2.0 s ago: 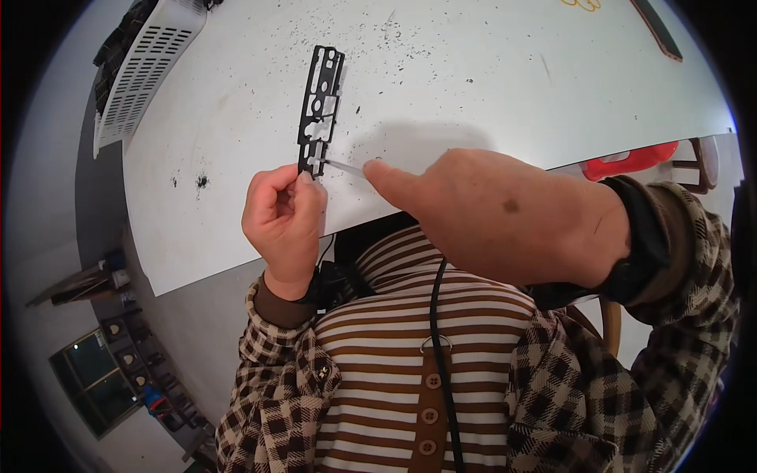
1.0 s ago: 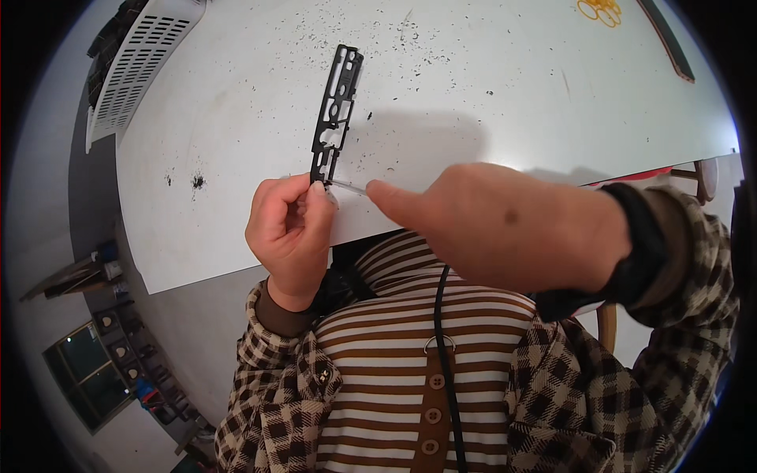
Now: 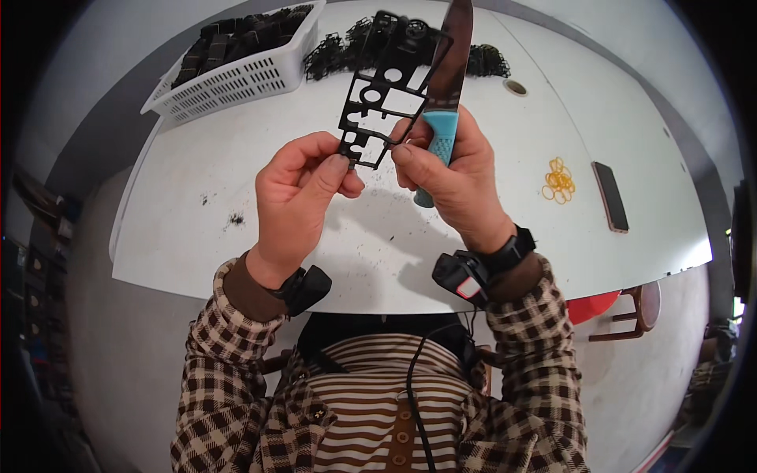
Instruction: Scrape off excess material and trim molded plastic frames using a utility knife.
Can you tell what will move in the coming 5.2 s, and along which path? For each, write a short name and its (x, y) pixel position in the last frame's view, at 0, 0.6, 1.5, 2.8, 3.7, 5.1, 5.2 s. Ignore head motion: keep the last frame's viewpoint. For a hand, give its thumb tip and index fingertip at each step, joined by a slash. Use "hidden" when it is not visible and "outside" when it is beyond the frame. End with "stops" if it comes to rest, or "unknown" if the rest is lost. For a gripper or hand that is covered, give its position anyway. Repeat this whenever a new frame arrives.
black molded plastic frame: (386, 92) (350, 104) (362, 110) (358, 132) (371, 109) (422, 133) (433, 90)
knife with a light blue handle: (441, 109) (374, 143) (385, 139) (360, 158) (425, 134) (486, 120) (490, 122)
left hand: (334, 162)/(339, 142) (342, 148)/(352, 136) (332, 152)/(344, 146) (336, 161)/(336, 163) (365, 146)/(368, 143) (421, 111)/(441, 123) (416, 96)/(434, 104)
right hand: (396, 153)/(411, 130) (355, 151)/(350, 131) (369, 144)/(363, 132) (389, 184)/(371, 158) (407, 145)/(406, 137) (470, 118)/(459, 118) (477, 113)/(466, 121)

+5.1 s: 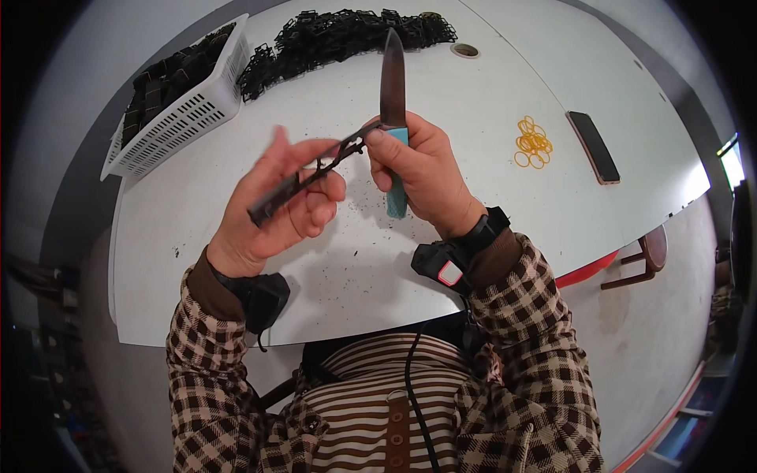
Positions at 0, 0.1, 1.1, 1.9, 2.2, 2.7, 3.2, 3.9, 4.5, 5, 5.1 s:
black molded plastic frame: (315, 174) (320, 112) (234, 135) (220, 148) (223, 159) (262, 199) (264, 212) (266, 214) (271, 213) (239, 246) (230, 269)
knife with a light blue handle: (394, 128) (403, 127) (294, 148) (322, 147) (297, 171) (296, 220) (292, 239) (301, 244) (304, 248) (333, 296) (321, 321)
left hand: (301, 154)/(338, 150) (288, 139)/(323, 132) (245, 150)/(244, 148) (221, 157)/(225, 156) (226, 172)/(228, 174) (261, 210)/(257, 215) (263, 224)/(260, 227) (265, 225)/(264, 227) (271, 227)/(271, 229) (247, 262)/(248, 260) (240, 287)/(241, 284)
right hand: (371, 134)/(361, 136) (382, 122)/(373, 134) (346, 180)/(305, 145) (324, 155)/(311, 125) (315, 183)/(292, 157) (339, 232)/(304, 216) (329, 252)/(295, 233) (340, 261)/(308, 237) (335, 272)/(309, 249) (353, 306)/(317, 280) (358, 337)/(317, 315)

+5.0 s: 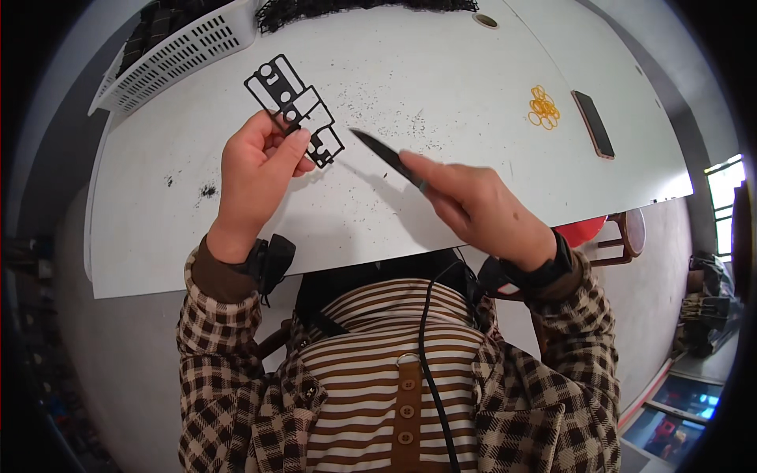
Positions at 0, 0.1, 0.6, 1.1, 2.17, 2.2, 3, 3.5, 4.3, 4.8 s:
black molded plastic frame: (296, 112) (285, 130) (309, 369) (467, 450) (467, 283) (467, 256) outside outside outside (409, 48)
knife with a light blue handle: (418, 181) (404, 208) (408, 366) (530, 396) (509, 188) (510, 154) (415, 3) (361, 35) (419, 27) (413, 33)
left hand: (303, 133)/(302, 134) (294, 155)/(293, 156) (331, 385)/(321, 375) (441, 445)/(461, 456) (445, 205)/(457, 199) (441, 172)/(453, 168) outside (305, 18)/(306, 22) (334, 24)/(335, 30) (392, 52)/(389, 42)
right hand: (436, 199)/(405, 156) (443, 235)/(410, 192) (463, 373)/(431, 371) (501, 420)/(500, 406) (475, 217)/(471, 211) (478, 173)/(474, 173) (421, 7)/(402, 3) (400, 57)/(367, 26) (401, 36)/(395, 31) (398, 44)/(394, 46)

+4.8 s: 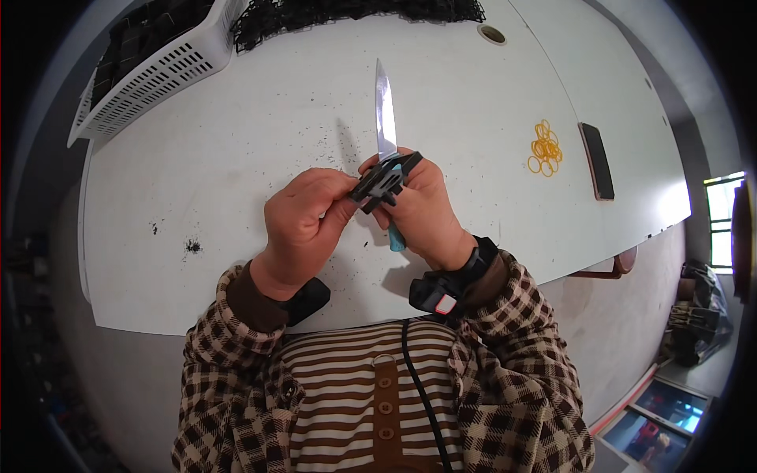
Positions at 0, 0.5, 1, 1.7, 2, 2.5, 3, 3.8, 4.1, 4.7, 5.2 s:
black molded plastic frame: (381, 184) (277, 126) (324, 146) (328, 240) (248, 245) (255, 216) (224, 248) (237, 268) (257, 301) (226, 280) (261, 232)
knife with a light blue handle: (388, 151) (397, 146) (366, 171) (362, 213) (399, 168) (352, 214) (362, 209) (328, 217) (316, 251) (313, 254) (326, 255)
left hand: (358, 195)/(353, 187) (307, 167)/(310, 175) (337, 197)/(332, 208) (302, 206)/(331, 190) (233, 238)/(267, 204) (233, 242)/(259, 202) (230, 243)/(260, 190) (222, 262)/(262, 218) (231, 305)/(247, 243) (256, 316)/(254, 249) (277, 253)/(270, 247)
right hand: (367, 175)/(363, 173) (375, 159)/(366, 161) (347, 191)/(350, 191) (372, 194)/(367, 193) (371, 188)/(372, 162) (411, 260)/(363, 218) (406, 236)/(381, 197) (398, 252)/(340, 219) (384, 283)/(329, 252) (371, 279)/(325, 249) (376, 275)/(336, 249)

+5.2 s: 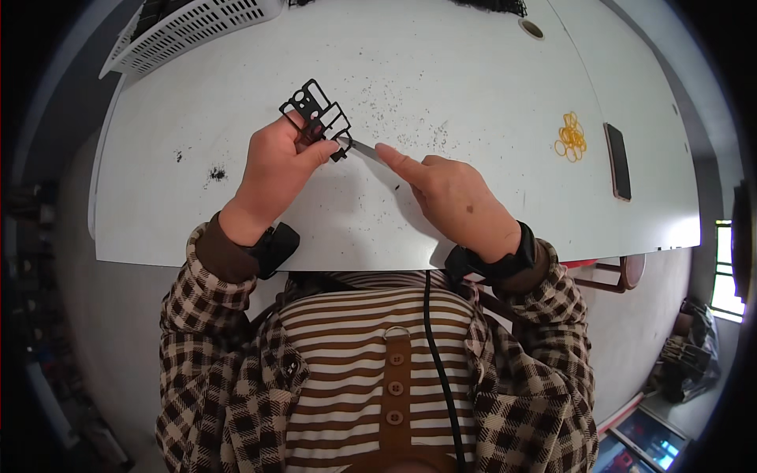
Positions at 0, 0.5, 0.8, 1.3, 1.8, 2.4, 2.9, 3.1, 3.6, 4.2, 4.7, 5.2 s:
black molded plastic frame: (319, 121) (333, 137) (332, 138) (292, 59) (259, 12) outside hidden hidden hidden hidden hidden hidden
knife with a light blue handle: (377, 155) (371, 171) (381, 174) (452, 134) outside outside outside outside outside (321, 121) (423, 217) (342, 266)
rubber-banded bundle of black frames: hidden hidden hidden hidden hidden hidden hidden hidden (117, 15) (81, 107) (169, 210) (113, 208)
left hand: (331, 143)/(323, 138) (337, 154)/(328, 153) (340, 154)/(331, 152) (291, 65)/(291, 53) (236, 19)/(237, 1) (174, 7)/outside (141, 35)/(137, 33) (128, 22)/(125, 24) (120, 20)/(108, 28) (68, 108)/(79, 99) (144, 241)/(159, 229) (121, 221)/(119, 222)
right hand: (422, 185)/(389, 149) (409, 211)/(377, 172) (413, 207)/(388, 169) (448, 146)/(431, 122) outside/(304, 2) outside outside outside (224, 2)/(231, 3) (306, 150)/(317, 128) (421, 239)/(416, 211) (345, 287)/(339, 258)

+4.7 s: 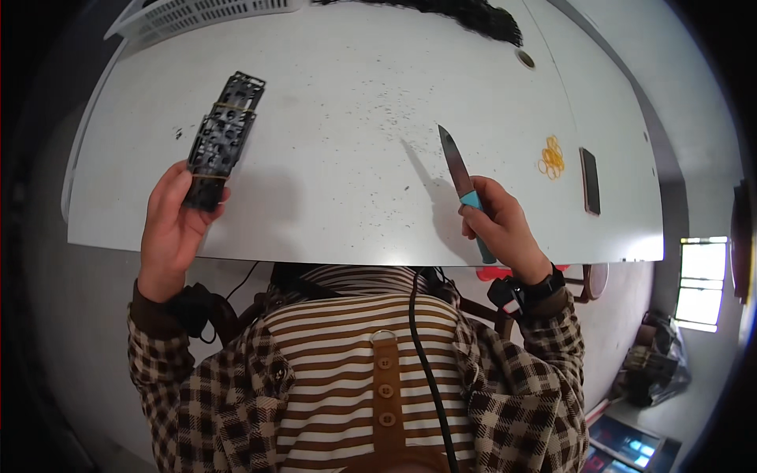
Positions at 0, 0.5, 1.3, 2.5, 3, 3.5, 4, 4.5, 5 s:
knife with a light blue handle: (468, 195) (405, 224) (471, 216) (412, 258) (323, 176) (382, 211) (479, 135) (484, 116) (484, 116)
rubber-banded bundle of black frames: (224, 140) (126, 143) (159, 72) (267, 27) (203, 67) (229, 62) (276, 74) (377, 74) (396, 87)
left hand: (182, 166)/(201, 160) (133, 158)/(126, 163) (168, 87)/(160, 95) (234, 47)/(253, 47) (179, 98)/(198, 84) (194, 91)/(218, 82) (221, 91)/(260, 94) (329, 102)/(347, 69) (373, 120)/(386, 79)
right hand: (466, 212)/(461, 190) (405, 245)/(399, 219) (471, 233)/(465, 213) (425, 262)/(413, 252) (328, 167)/(323, 165) (388, 202)/(373, 192) (474, 141)/(475, 130) (478, 94)/(478, 71) (443, 93)/(443, 75)

